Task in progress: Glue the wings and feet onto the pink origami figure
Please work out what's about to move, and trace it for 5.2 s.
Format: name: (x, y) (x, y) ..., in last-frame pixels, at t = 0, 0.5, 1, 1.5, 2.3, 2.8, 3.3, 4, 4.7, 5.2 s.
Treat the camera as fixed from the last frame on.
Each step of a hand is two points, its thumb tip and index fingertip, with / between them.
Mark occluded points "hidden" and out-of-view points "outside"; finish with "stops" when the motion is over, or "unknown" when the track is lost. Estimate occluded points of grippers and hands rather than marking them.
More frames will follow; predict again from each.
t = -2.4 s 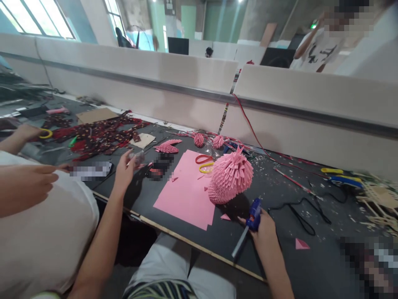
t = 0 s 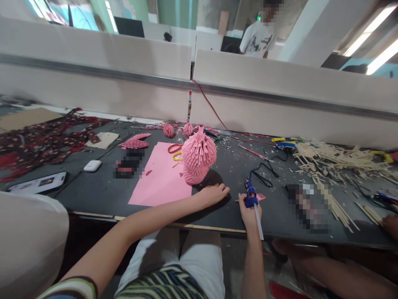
blue hot glue gun: (251, 195) (250, 193) (235, 186) (197, 185) (186, 188) (186, 187) (187, 188) (186, 188) (188, 186) (190, 188)
small pink folded paper piece: (218, 194) (216, 193) (177, 157) (174, 157) (179, 164) stops
left hand: (225, 195)/(225, 192) (213, 192)/(208, 197) (176, 158)/(179, 160) (172, 153)/(168, 155) (179, 160)/(173, 166) (180, 162)/(175, 168) (181, 164)/(175, 170) stops
right hand: (240, 193)/(242, 197) (238, 192)/(242, 198) (226, 189)/(229, 190) (191, 187)/(194, 194) (186, 195)/(185, 193) (186, 194)/(187, 197) (187, 194)/(190, 200) (190, 193)/(187, 197) (186, 192)/(191, 196) (190, 196)/(194, 199)

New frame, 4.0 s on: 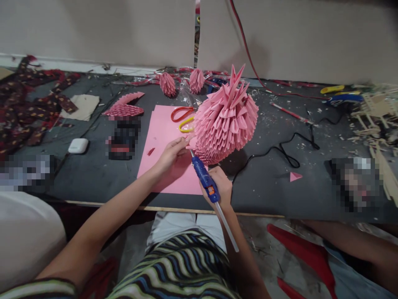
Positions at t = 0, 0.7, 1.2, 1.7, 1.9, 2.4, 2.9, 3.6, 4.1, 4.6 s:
blue hot glue gun: (205, 178) (207, 178) (208, 178) (210, 178) (209, 178) (209, 180) (212, 179) (248, 183) (254, 186) (212, 180)
right hand: (208, 177)/(204, 182) (202, 177)/(210, 183) (207, 179)/(213, 186) (208, 178)/(214, 185) (204, 178)/(209, 180) (204, 179)/(211, 183) (206, 178)/(213, 184) (247, 187)/(252, 188) (237, 186)/(246, 189) (199, 179)/(213, 186)

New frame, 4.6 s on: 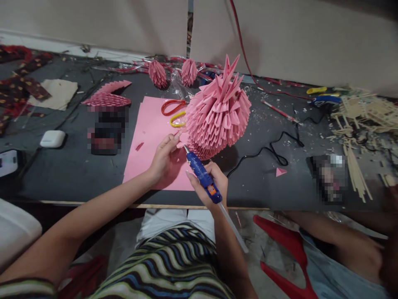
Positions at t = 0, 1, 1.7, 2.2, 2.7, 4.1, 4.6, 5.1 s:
blue hot glue gun: (203, 176) (197, 177) (196, 177) (198, 175) (199, 175) (210, 189) (206, 191) (207, 190)
small pink folded paper piece: (183, 139) (182, 139) (182, 139) (182, 139) (182, 139) (247, 68) (236, 79) (230, 80)
left hand: (182, 135)/(173, 148) (184, 137)/(175, 148) (183, 137)/(173, 148) (184, 137)/(173, 149) (183, 137)/(172, 149) (271, 64)/(214, 73) (250, 95)/(222, 87) (237, 92)/(221, 86)
right hand: (190, 175)/(204, 182) (195, 175)/(203, 183) (196, 174)/(203, 184) (197, 173)/(204, 183) (199, 172)/(204, 183) (211, 184)/(212, 190) stops

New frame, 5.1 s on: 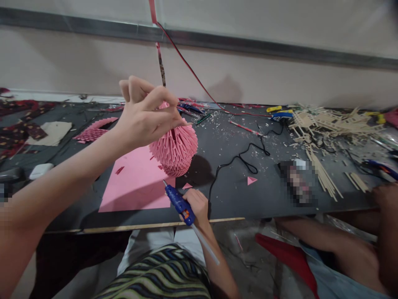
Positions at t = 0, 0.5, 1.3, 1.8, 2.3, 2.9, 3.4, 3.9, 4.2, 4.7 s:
blue hot glue gun: (180, 204) (180, 204) (180, 203) (181, 203) (219, 194) (221, 175) (220, 170) stops
large pink origami figure: (175, 147) (175, 147) (175, 147) (175, 147) (175, 147) (177, 145) (175, 151) (174, 156) stops
left hand: (181, 123)/(172, 119) (181, 127)/(171, 120) (180, 117)/(175, 112) (174, 117)/(173, 116) (146, 129)/(141, 98) (172, 167)/(167, 153) (182, 170)/(164, 152) (156, 161)/(154, 148) (153, 179)/(140, 158) (151, 171)/(141, 162)

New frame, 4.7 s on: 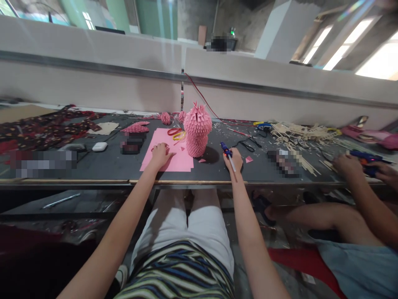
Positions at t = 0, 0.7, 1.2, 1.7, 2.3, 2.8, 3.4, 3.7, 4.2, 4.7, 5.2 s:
pink origami wing: (137, 125) (137, 125) (137, 125) (137, 125) (137, 125) (144, 119) (155, 111) (165, 110) (164, 117) (174, 123) (173, 121)
left hand: (174, 153)/(167, 147) (165, 150)/(165, 147) (175, 153)/(171, 146) (174, 151)/(172, 146) (151, 137)/(149, 134) unknown

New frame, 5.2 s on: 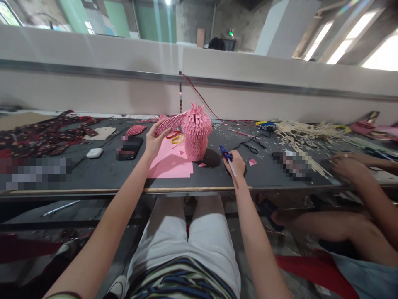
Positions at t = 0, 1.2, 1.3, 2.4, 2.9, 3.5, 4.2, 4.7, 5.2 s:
blue hot glue gun: (226, 154) (226, 155) (226, 154) (226, 153) (206, 169) (197, 172) (196, 172) (201, 166) (200, 169)
pink origami wing: (170, 124) (172, 125) (172, 125) (173, 124) (170, 149) (176, 154) (175, 156) (175, 156) (172, 165)
left hand: (170, 130)/(165, 119) (168, 131)/(167, 122) (168, 131)/(167, 122) (167, 129)/(166, 122) (159, 150)/(161, 158) (161, 154)/(168, 167) (161, 154)/(168, 168) (165, 157)/(168, 166) (163, 168)/(159, 168)
right hand: (224, 158)/(226, 155) (224, 158)/(227, 155) (224, 158)/(226, 155) (224, 157)/(227, 156) (204, 170)/(207, 172) (194, 173)/(199, 176) (194, 174)/(201, 177) (192, 168)/(198, 171) (195, 171)/(200, 172)

